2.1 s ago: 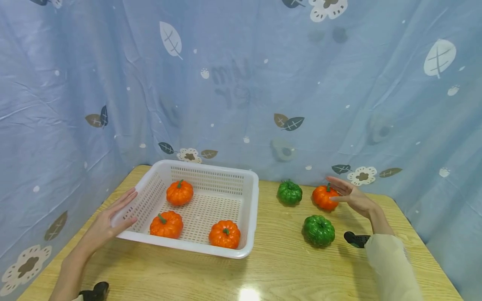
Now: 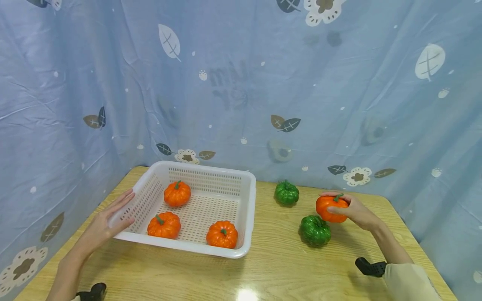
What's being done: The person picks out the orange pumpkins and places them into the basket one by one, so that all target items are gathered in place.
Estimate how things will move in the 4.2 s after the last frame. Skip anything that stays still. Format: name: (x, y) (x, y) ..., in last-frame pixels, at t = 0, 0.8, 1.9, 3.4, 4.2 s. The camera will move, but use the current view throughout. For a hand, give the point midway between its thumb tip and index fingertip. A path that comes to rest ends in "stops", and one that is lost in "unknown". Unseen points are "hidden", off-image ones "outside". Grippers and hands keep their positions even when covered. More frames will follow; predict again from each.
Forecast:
orange toy pumpkin: (332, 208) (286, 215) (239, 194) (229, 208) (228, 206)
right hand: (327, 203) (281, 214) (232, 193) (227, 212) (228, 209)

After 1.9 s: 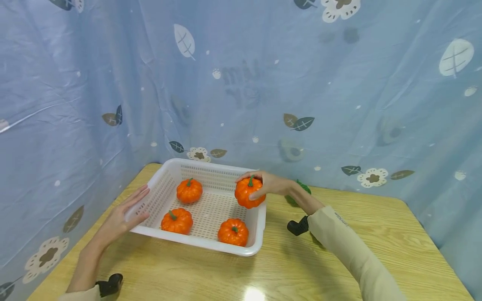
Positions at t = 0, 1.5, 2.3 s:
orange toy pumpkin: (250, 192) (240, 206) (239, 205)
right hand: (243, 192) (237, 211) (238, 207)

